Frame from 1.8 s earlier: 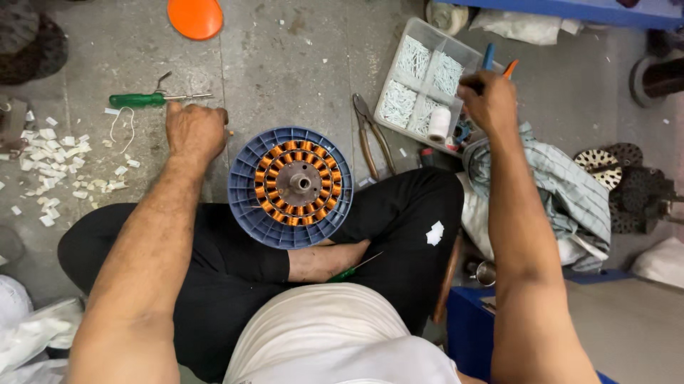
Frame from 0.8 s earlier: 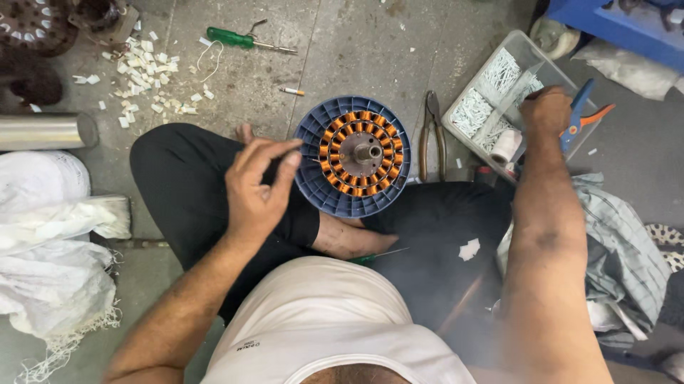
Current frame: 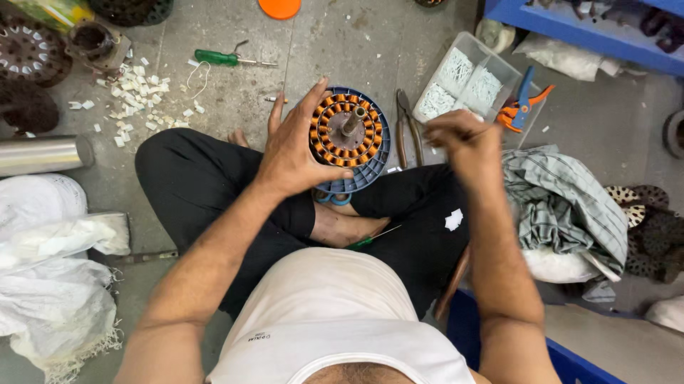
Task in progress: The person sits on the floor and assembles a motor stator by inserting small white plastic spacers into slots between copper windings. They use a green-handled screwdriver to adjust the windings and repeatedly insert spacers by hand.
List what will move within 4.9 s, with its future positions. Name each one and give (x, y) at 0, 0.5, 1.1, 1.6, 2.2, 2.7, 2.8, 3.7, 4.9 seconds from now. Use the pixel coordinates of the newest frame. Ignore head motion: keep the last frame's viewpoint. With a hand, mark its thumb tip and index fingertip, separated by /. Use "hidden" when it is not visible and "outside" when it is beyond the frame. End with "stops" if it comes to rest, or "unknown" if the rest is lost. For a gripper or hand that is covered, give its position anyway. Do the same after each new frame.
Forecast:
left hand: (348, 181)/(321, 83) (341, 179)/(304, 134) (354, 167)/(347, 154) (350, 204)/(346, 177) (365, 141)/(363, 133) (370, 142)/(367, 134) stops
right hand: (435, 132)/(428, 124) (350, 154)/(358, 144) (369, 132)/(373, 131) (363, 137)/(373, 136) (369, 131)/(378, 126) (393, 119)/(398, 115) (388, 123)/(393, 114) (399, 124)/(399, 109) (377, 132)/(384, 107)

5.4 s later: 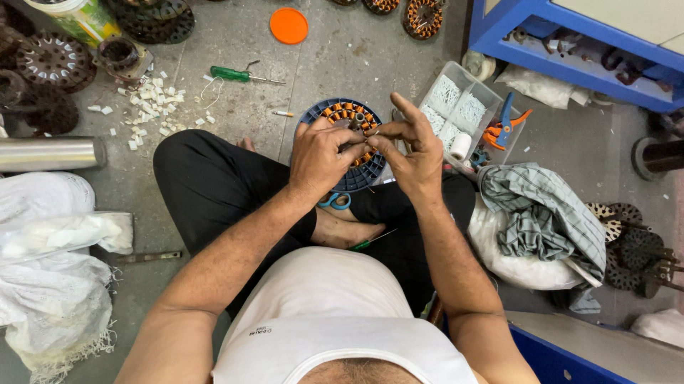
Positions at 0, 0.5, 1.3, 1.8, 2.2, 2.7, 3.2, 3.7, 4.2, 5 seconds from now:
left hand: (369, 149)/(363, 143) (359, 151)/(355, 140) (368, 142)/(363, 137) (368, 140)/(363, 140) (370, 133)/(365, 132) (346, 111)/(339, 104) (324, 142)/(326, 130) (364, 166)/(367, 152) (372, 151)/(370, 143) (385, 149)/(381, 141)
right hand: (373, 139)/(397, 95) (364, 147)/(400, 95) (358, 157)/(388, 95) (358, 157)/(388, 92) (374, 149)/(416, 87) (458, 96)/(460, 88) (453, 101)/(451, 96) (456, 96)/(458, 91) (468, 97)/(468, 97) (433, 116)/(438, 104)

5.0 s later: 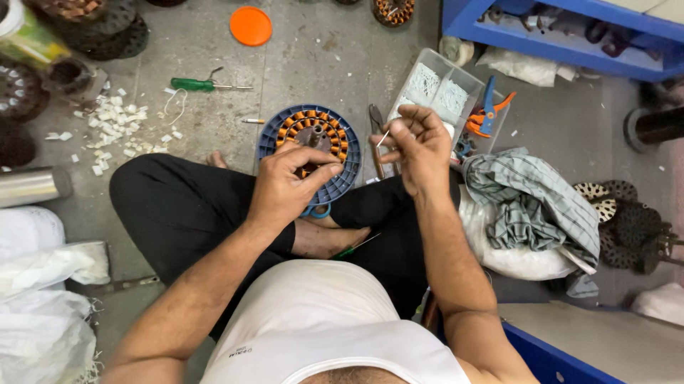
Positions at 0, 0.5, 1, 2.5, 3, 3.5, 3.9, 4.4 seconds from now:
thin white insulating sleeve: (384, 137) (360, 147) (350, 165) (357, 158) (356, 148) (352, 151) (347, 153) (339, 158)
left hand: (339, 170)/(335, 160) (338, 165)/(337, 158) (340, 169)/(336, 140) (339, 168)/(335, 159) (339, 166)/(336, 157) (340, 164)/(336, 157) (334, 170)/(328, 161) (329, 175)/(322, 165)
right hand: (395, 123)/(400, 109) (361, 147)/(380, 113) (352, 162)/(355, 135) (365, 147)/(360, 138) (361, 151)/(387, 114) (354, 154)/(385, 113) (349, 156)/(390, 105) (342, 160)/(385, 106)

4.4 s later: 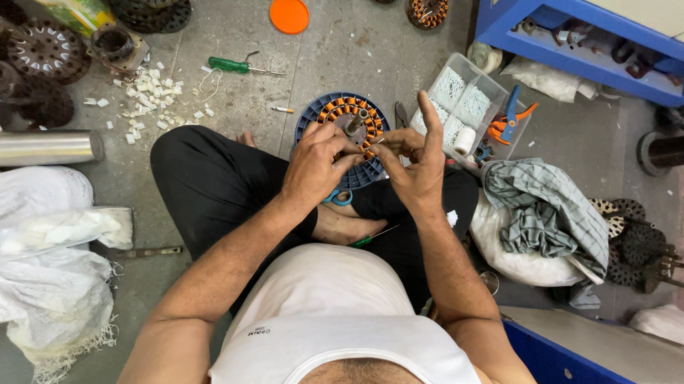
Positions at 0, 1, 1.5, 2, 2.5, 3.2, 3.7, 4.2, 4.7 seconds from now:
left hand: (362, 161)/(356, 151) (368, 146)/(362, 140) (371, 149)/(365, 144) (371, 147)/(367, 142) (369, 146)/(362, 135) (353, 171)/(344, 146) (352, 173)/(346, 149) (354, 170)/(347, 148) (357, 162)/(347, 148)
right hand: (377, 146)/(426, 96) (364, 155)/(409, 96) (362, 156)/(407, 96) (359, 159)/(394, 100) (367, 158)/(404, 104) (362, 143)/(365, 135) (366, 156)/(369, 147) (358, 154)/(364, 151) (362, 145)/(367, 136)

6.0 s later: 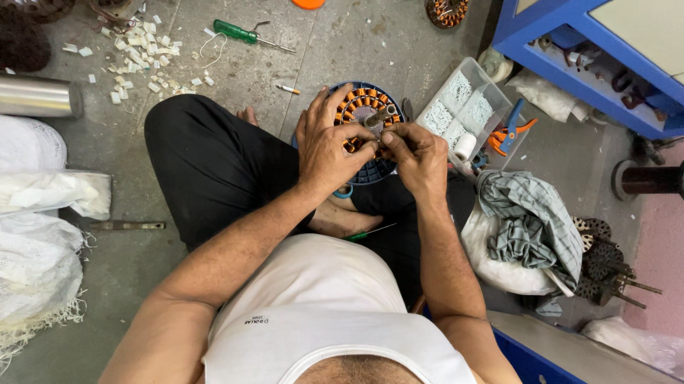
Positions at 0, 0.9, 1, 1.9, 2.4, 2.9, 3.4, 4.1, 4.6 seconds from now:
right hand: (386, 133)/(386, 131) (402, 141)/(399, 133) (401, 144)/(399, 137) (388, 149)/(390, 143) (383, 148)/(385, 135) (384, 136)/(387, 148) (399, 153)/(384, 136) (386, 140)/(393, 138) (398, 151)/(387, 136)

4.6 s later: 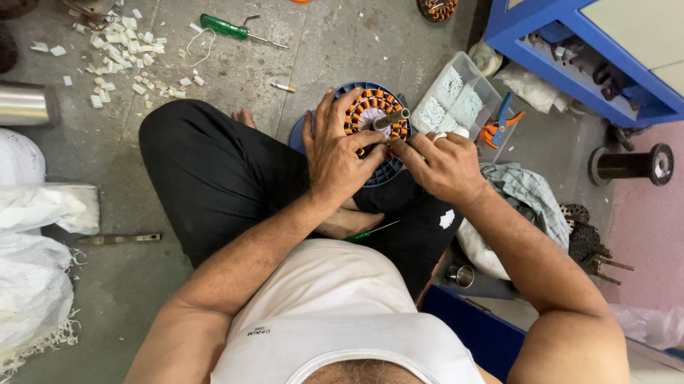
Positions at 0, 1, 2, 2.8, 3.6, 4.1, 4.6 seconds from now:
copper-wound motor stator: (375, 121) (375, 121) (373, 121) (373, 122) (388, 129) (394, 127) (394, 127)
blue ribbed plastic spool stand: (363, 133) (364, 133) (362, 133) (361, 134) (377, 139) (383, 135) (383, 135)
left hand: (383, 152)/(381, 140) (383, 152)/(381, 140) (382, 153)/(380, 139) (381, 153)/(379, 140) (380, 152)/(377, 137) (364, 127)/(367, 116) (372, 118)/(380, 109)
right hand: (407, 156)/(397, 142) (401, 153)/(397, 139) (389, 147)/(402, 143) (391, 152)/(398, 141) (480, 202)/(484, 202) (459, 218)/(462, 217) (464, 213)/(468, 209)

